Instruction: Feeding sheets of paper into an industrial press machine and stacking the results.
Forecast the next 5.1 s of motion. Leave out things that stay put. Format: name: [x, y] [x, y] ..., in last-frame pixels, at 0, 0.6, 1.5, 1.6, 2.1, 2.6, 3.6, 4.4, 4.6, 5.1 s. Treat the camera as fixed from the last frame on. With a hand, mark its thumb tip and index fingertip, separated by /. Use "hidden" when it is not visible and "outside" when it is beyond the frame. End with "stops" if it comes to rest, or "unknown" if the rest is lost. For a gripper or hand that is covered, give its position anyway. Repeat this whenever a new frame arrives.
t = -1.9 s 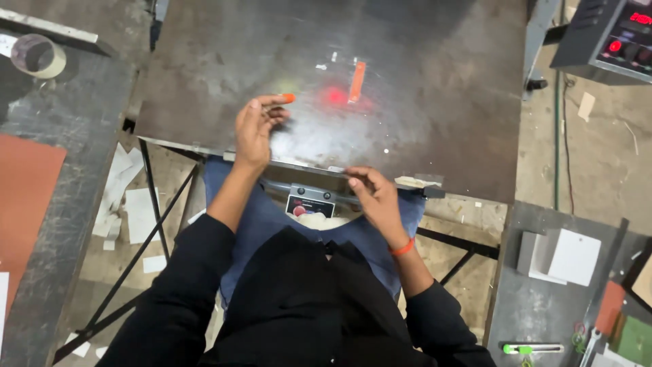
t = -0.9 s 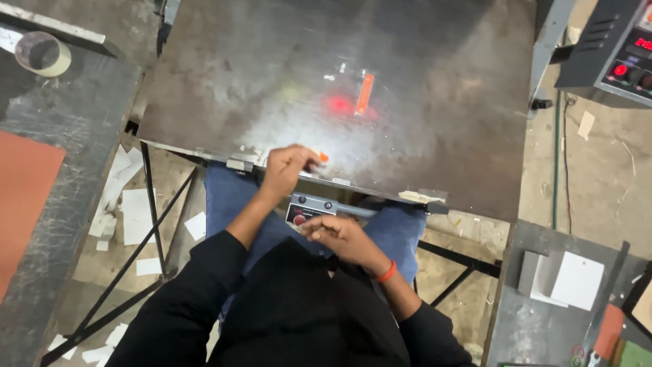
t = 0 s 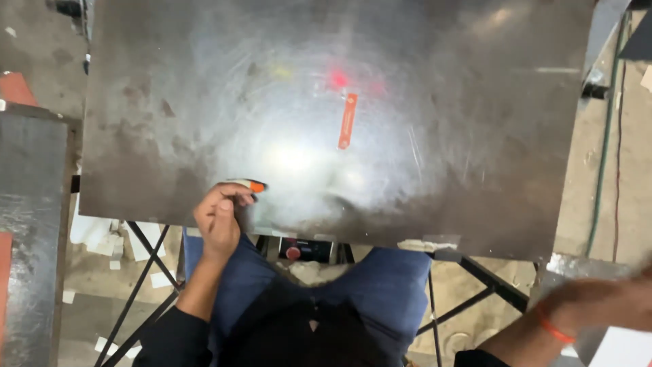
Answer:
white paper card: [624, 349] [624, 349] [624, 349] [622, 348] [611, 345] [525, 280] [321, 127] [328, 151] [298, 189] [298, 189]
left hand: [226, 200]/[247, 192] [239, 195]/[259, 191] outside [339, 344]/[364, 339] [311, 257]/[313, 242] [319, 255]/[316, 247] [315, 243]/[324, 225] [299, 258]/[301, 245] [294, 246]/[294, 239] [299, 233]/[304, 237]
right hand: outside [337, 262]/[333, 242] [524, 358]/[523, 351] outside outside outside [334, 156]/[322, 137] [336, 144]/[338, 130] [286, 249]/[283, 231] outside

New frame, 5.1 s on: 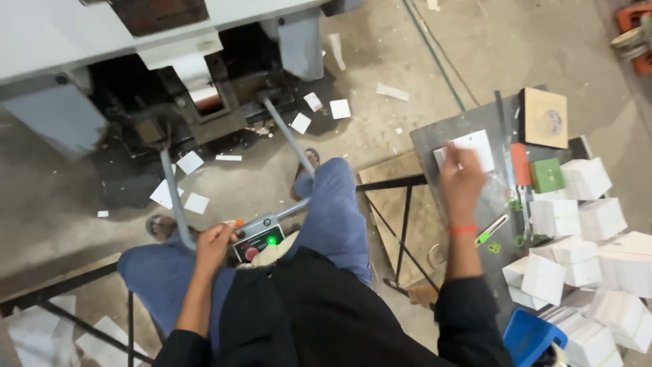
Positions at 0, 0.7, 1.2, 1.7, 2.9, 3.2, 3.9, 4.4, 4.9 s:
white paper card: [114, 65] [114, 65] [114, 65] [161, 240] hidden hidden outside stops
white paper card: [475, 150] [460, 148] [454, 117] [208, 120] hidden hidden [184, 111] [37, 334] outside
white paper card: hidden hidden hidden [453, 180] [463, 151] [466, 156] [302, 118] [181, 109] hidden
left hand: [232, 223]/[240, 227] [233, 232]/[235, 234] [247, 217]/[254, 212] [208, 253]/[197, 223] [224, 253]/[220, 242] [221, 236]/[223, 235] [228, 139]/[227, 130] [69, 350]/[52, 334] outside
right hand: [450, 150]/[450, 150] [458, 158]/[465, 163] [459, 144]/[455, 142] [226, 143]/[208, 132] [446, 165]/[474, 164] [452, 166]/[465, 170] [334, 147]/[326, 122] [212, 115]/[197, 108] [192, 129]/[192, 128]

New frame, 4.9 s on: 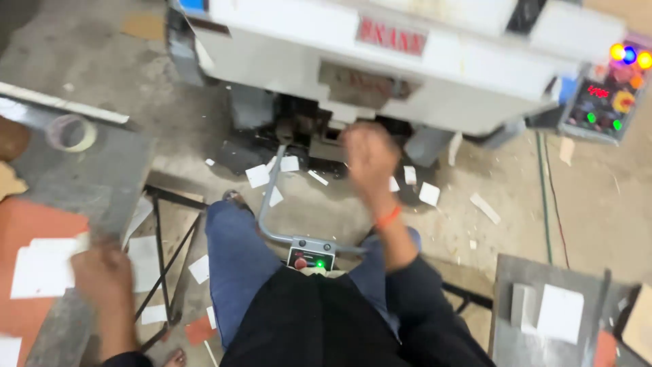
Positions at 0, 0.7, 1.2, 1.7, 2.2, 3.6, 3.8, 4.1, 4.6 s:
white paper card: hidden hidden hidden [335, 147] [52, 250] hidden [34, 300] stops
white paper card: [560, 313] [582, 298] [565, 311] [347, 164] [361, 101] hidden hidden [332, 133] [146, 252]
white paper card: hidden hidden hidden [560, 328] [560, 328] [565, 307] [513, 257] [409, 157] [322, 126]
left hand: [111, 255]/[112, 248] [289, 228]/[287, 222] [300, 229]/[302, 223] [352, 200]/[348, 163] [66, 266]/[62, 253] [294, 225]/[293, 223] [332, 228]/[327, 228] [371, 163]/[366, 148] [170, 258]/[165, 247]
right hand: [353, 133]/[351, 133] [534, 295]/[559, 317] [565, 328]/[562, 316] [364, 178]/[360, 160] [354, 113]/[367, 110] [557, 319]/[558, 323] unknown

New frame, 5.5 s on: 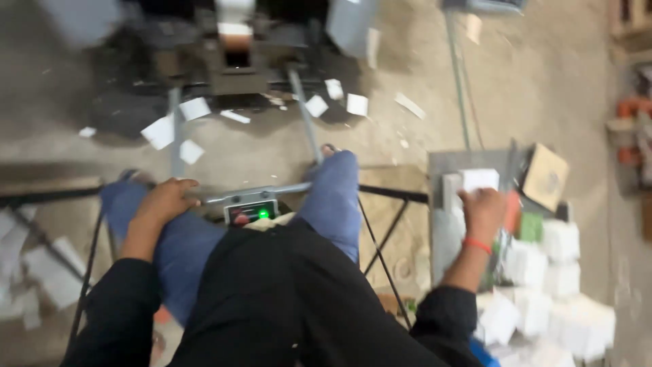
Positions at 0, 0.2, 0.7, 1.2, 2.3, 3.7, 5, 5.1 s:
white paper card: hidden hidden hidden [245, 71] hidden outside hidden hidden
white paper card: [480, 182] [484, 178] [497, 187] [287, 80] hidden [254, 56] hidden hidden
white paper card: hidden hidden hidden [492, 200] [492, 200] [354, 84] hidden hidden
left hand: [195, 199]/[194, 184] [217, 202]/[215, 189] [208, 183]/[208, 186] [287, 121]/[273, 87] [166, 190]/[158, 178] [293, 106]/[286, 74] [222, 207]/[218, 200] [241, 203]/[241, 196]
right hand: [457, 194]/[478, 204] [474, 188]/[484, 185] [495, 189]/[494, 188] [316, 105]/[304, 80] [304, 186]/[304, 185] [368, 120]/[362, 94] [415, 165]/[414, 159] [477, 167]/[480, 159]

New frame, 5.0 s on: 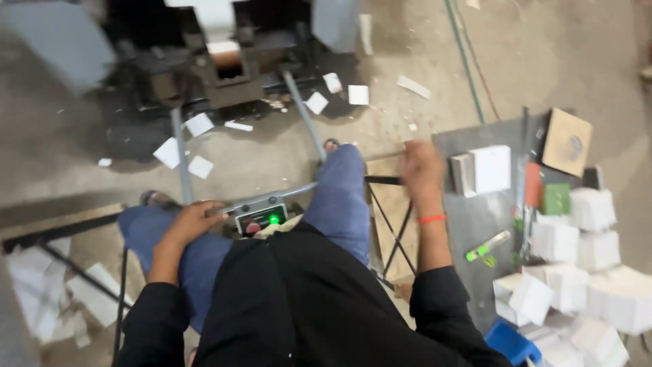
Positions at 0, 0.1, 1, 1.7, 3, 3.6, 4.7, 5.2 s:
white paper card: hidden hidden outside [100, 230] hidden hidden hidden hidden
white paper card: [491, 169] [491, 169] hidden [231, 60] hidden outside hidden hidden
white paper card: hidden hidden hidden [488, 193] [502, 165] [510, 128] hidden hidden
white paper card: hidden hidden hidden hidden hidden [521, 215] [521, 215] [508, 183]
left hand: [220, 219]/[216, 212] [237, 213]/[237, 206] [259, 190]/[262, 186] [123, 251]/[119, 235] [227, 200]/[225, 193] [283, 158]/[286, 142] [65, 309]/[60, 304] [177, 223]/[177, 214]
right hand: [405, 157]/[403, 151] [468, 152]/[471, 143] unknown

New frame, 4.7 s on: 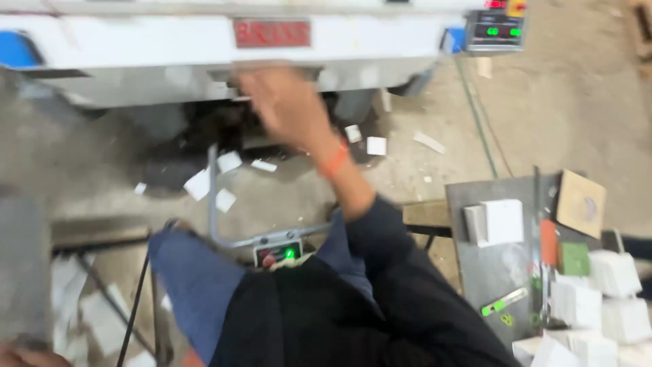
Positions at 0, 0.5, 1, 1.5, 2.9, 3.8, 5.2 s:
white paper card: [503, 221] [504, 211] [506, 208] [431, 131] hidden hidden hidden
left hand: [73, 332]/[68, 327] [186, 250]/[187, 242] [225, 235]/[228, 229] [269, 177]/[271, 171] [228, 246]/[224, 233] [242, 218]/[244, 213] [73, 315]/[58, 309]
right hand: [252, 91]/[248, 76] [482, 213]/[502, 216] [497, 219]/[499, 223] [448, 155]/[443, 134] [398, 182]/[397, 179] [511, 203]/[508, 204] [284, 97]/[280, 92]

